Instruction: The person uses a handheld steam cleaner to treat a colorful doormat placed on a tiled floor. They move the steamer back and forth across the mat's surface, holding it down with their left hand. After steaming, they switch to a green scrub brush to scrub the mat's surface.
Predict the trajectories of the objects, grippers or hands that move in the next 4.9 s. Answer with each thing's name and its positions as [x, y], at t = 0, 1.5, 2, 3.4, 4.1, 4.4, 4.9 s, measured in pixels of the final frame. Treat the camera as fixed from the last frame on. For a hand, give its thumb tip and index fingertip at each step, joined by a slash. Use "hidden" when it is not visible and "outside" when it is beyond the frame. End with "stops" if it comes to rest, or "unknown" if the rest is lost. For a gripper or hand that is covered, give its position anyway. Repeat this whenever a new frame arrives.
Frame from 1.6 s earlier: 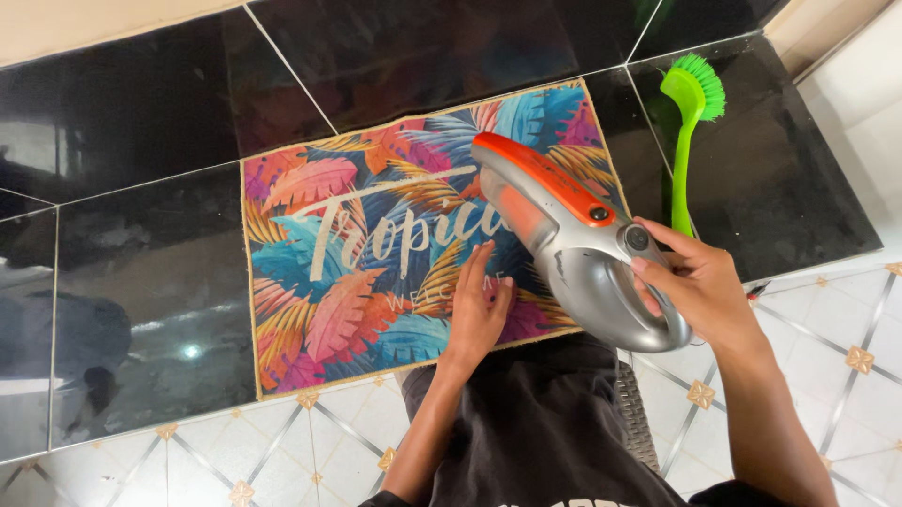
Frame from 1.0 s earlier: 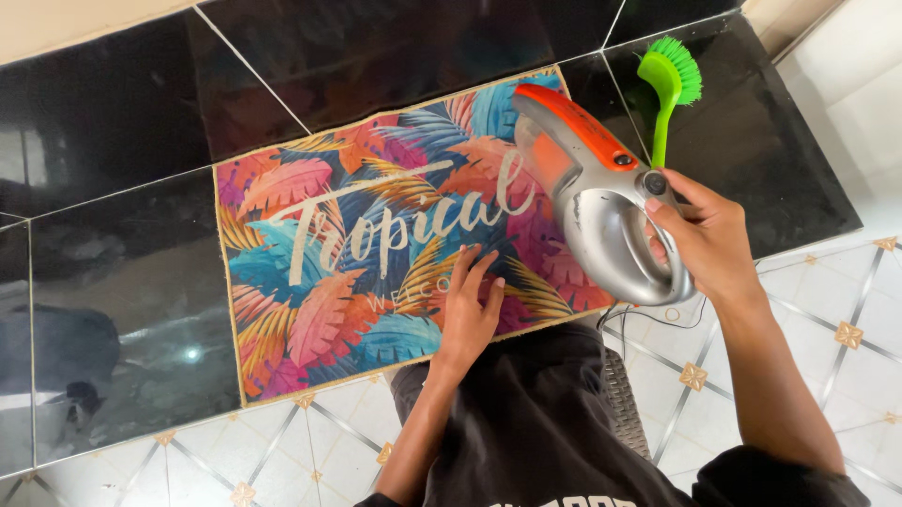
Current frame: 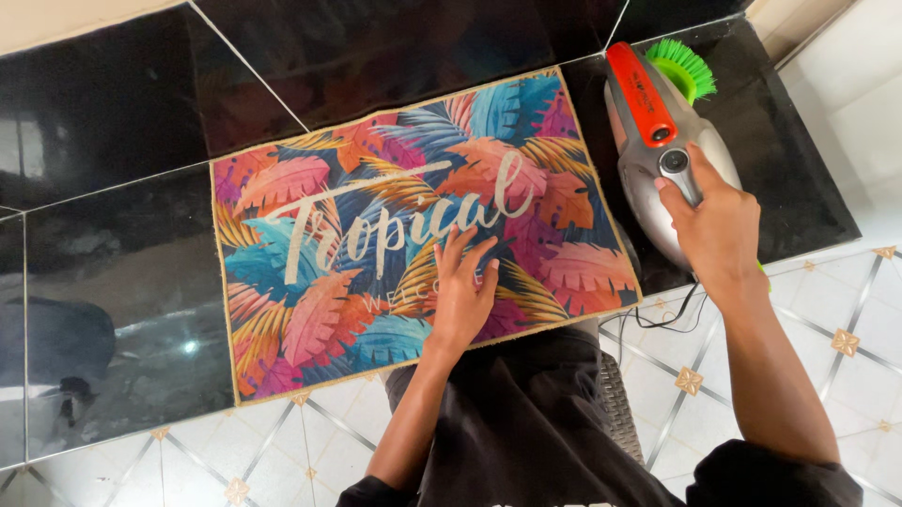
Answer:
silver and orange handheld cleaner: [667, 152] [694, 127] [701, 124] [720, 120] [726, 116] [721, 120] [742, 109]
green scrub brush: [682, 82] [682, 82] [682, 82] [682, 82] [765, 104] [824, 104] [747, 72]
left hand: [494, 265]/[494, 244] [584, 254]/[586, 220] [617, 226]/[615, 186] [696, 193]/[662, 149] [705, 184]/[674, 142] [695, 185]/[673, 142] [720, 168]/[725, 117]
right hand: [659, 188]/[688, 148] [651, 166]/[685, 121] [645, 175]/[683, 142] [747, 215]/[754, 197] [812, 176]/[805, 179] [800, 172]/[808, 170] [756, 174]/[764, 162]

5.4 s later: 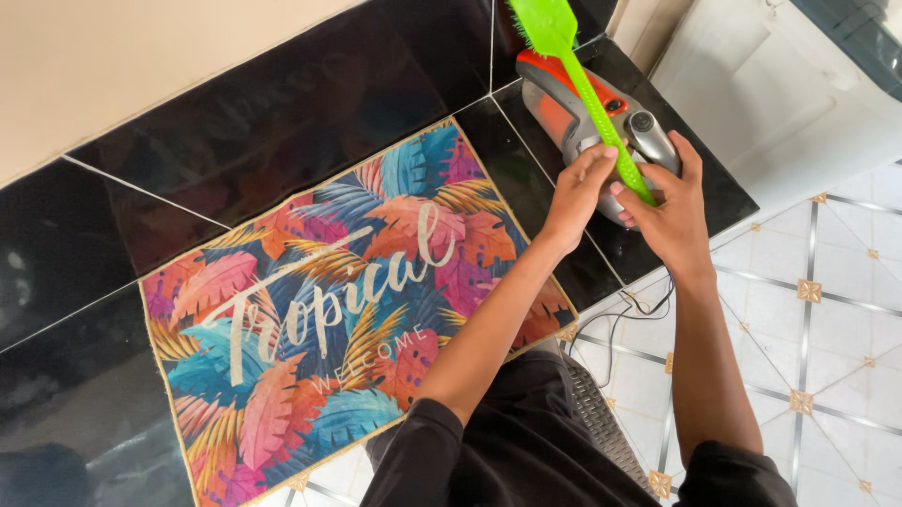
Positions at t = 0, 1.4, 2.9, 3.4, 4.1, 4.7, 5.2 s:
silver and orange handheld cleaner: [599, 130] [602, 136] [541, 157] stops
green scrub brush: [589, 99] [519, 179] [323, 302] [471, 219] [333, 305] [447, 238] [403, 266]
left hand: [611, 154]/[624, 145] [541, 204]/[549, 198] [317, 326]/[305, 309] [324, 316]/[306, 300] [328, 318]/[308, 300] [352, 308]/[317, 285] [347, 307]/[312, 290]
right hand: [618, 185]/[629, 169] [652, 157]/[657, 133] [324, 332]/[309, 297] [474, 245]/[470, 215] [332, 343]/[322, 296] [450, 262]/[441, 239] [393, 305]/[394, 254]

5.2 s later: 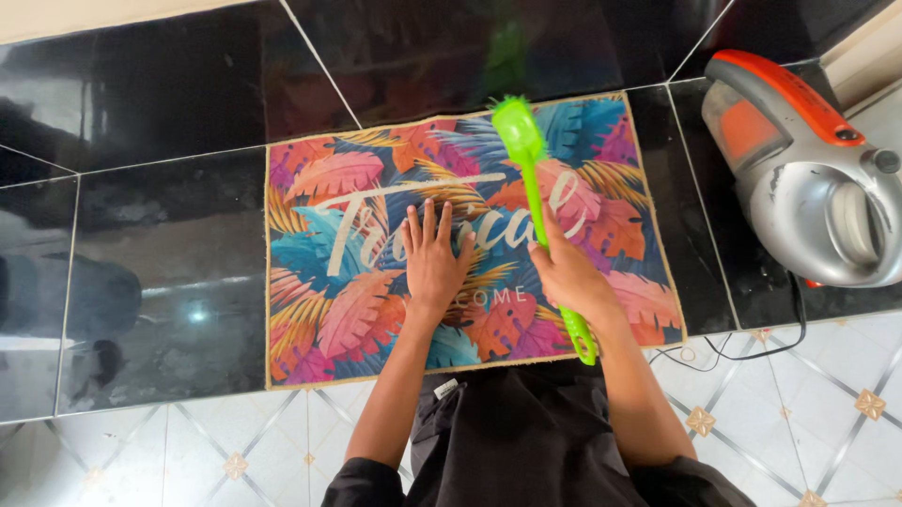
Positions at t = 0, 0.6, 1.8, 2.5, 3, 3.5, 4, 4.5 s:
green scrub brush: [538, 218] [407, 225] [413, 242] [546, 224] [422, 232] [383, 232] [354, 227] [354, 290]
left hand: [471, 236]/[444, 206] [463, 254]/[449, 217] [457, 248]/[443, 215] [439, 244]/[435, 221] [421, 273]/[408, 251] [418, 273]/[404, 247] [418, 276]/[406, 253] [435, 285]/[403, 249]
right hand: [531, 252]/[548, 202] [414, 247]/[403, 211] [422, 267]/[415, 226] [561, 250]/[548, 229] [420, 253]/[419, 206] [397, 242]/[385, 223] [358, 247]/[352, 211] [380, 302]/[358, 281]

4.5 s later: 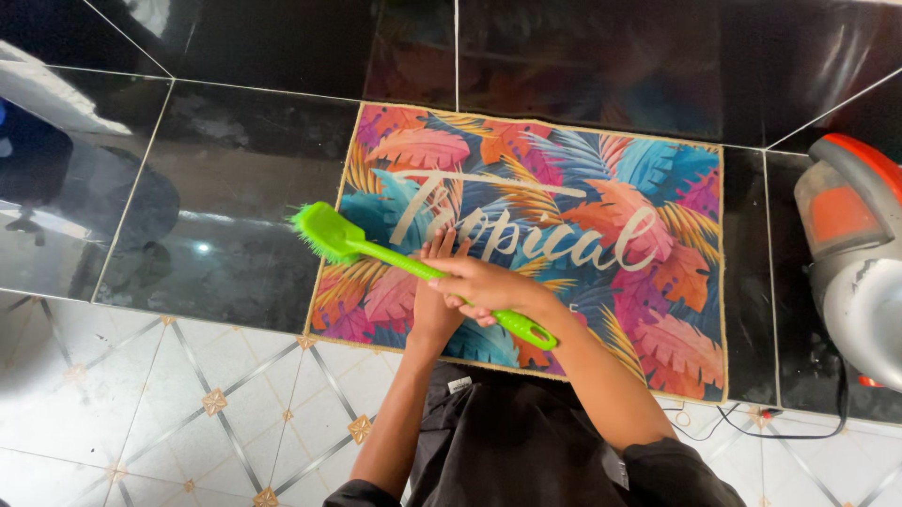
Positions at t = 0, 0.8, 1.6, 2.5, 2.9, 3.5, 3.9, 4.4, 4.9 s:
green scrub brush: [411, 266] [605, 245] [524, 260] [604, 262] [695, 261] [589, 244] [617, 254] [723, 273] [560, 248]
left hand: [484, 285]/[464, 241] [474, 270]/[467, 246] [475, 270]/[466, 247] [496, 262]/[482, 236] [535, 265]/[529, 236] stops
right hand: [435, 285]/[415, 258] [607, 271]/[606, 241] [523, 296]/[530, 250] [607, 292]/[608, 256] [687, 288]/[698, 255] [577, 274]/[598, 232] [623, 286]/[617, 255] [714, 295]/[715, 273] [553, 283]/[570, 244]

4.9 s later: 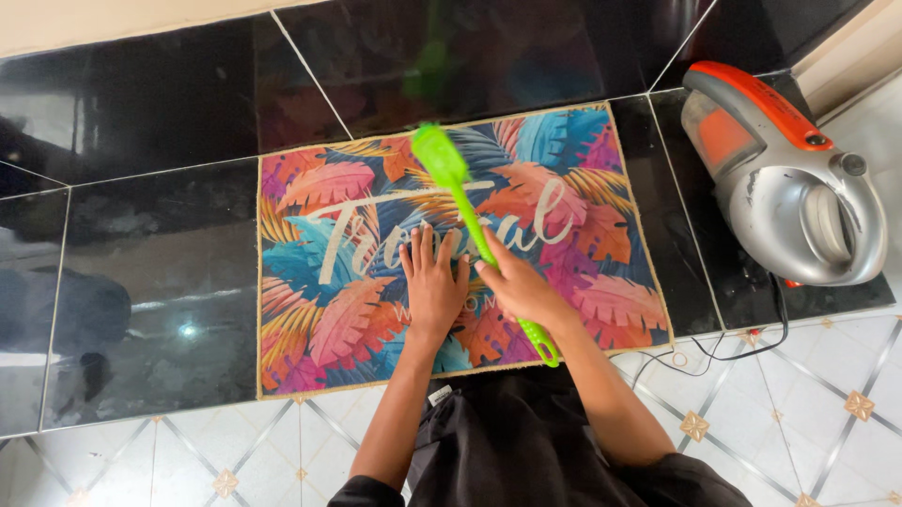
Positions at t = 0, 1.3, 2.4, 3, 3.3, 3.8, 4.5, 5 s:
green scrub brush: [476, 234] [426, 242] [578, 238] [527, 245] [484, 268] [615, 244] [452, 255] [545, 249]
left hand: [463, 259]/[448, 232] [384, 284]/[376, 267] [429, 257]/[418, 228] [429, 257]/[417, 231] unknown
right hand: [479, 270]/[486, 227] [419, 278]/[431, 225] [584, 266]/[581, 235] [521, 282]/[536, 232] [497, 300]/[488, 260] [625, 276]/[615, 247] [455, 291]/[460, 244] [558, 282]/[548, 256]

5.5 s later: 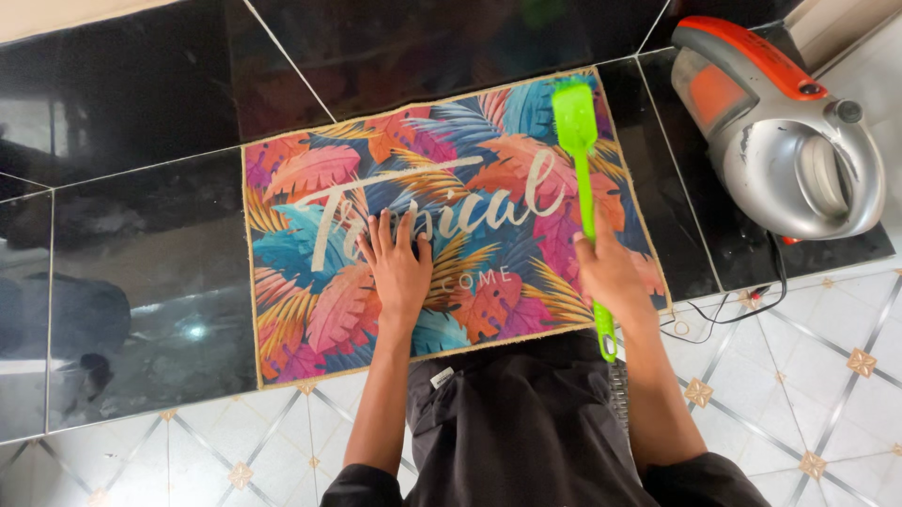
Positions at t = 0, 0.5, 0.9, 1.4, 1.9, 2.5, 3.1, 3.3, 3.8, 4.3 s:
green scrub brush: [586, 207] [442, 248] [518, 234] [611, 210] [495, 236] [569, 218] [544, 213] [484, 230] [402, 240] [323, 258]
left hand: [421, 237]/[407, 211] [420, 239]/[405, 215] [420, 239]/[406, 214] [420, 239]/[408, 213] [420, 238]/[407, 214] [420, 238]/[407, 212] [419, 239]/[406, 214] [419, 239]/[406, 214] [402, 226]/[411, 216] [330, 249]/[332, 238]
right hand: [578, 241]/[599, 204] [448, 287]/[449, 236] [533, 265]/[524, 234] [603, 237]/[617, 204] [498, 272]/[508, 222] [582, 249]/[577, 221] [539, 249]/[557, 208] [490, 271]/[499, 225] [431, 291]/[419, 248] [404, 224]/[407, 158]

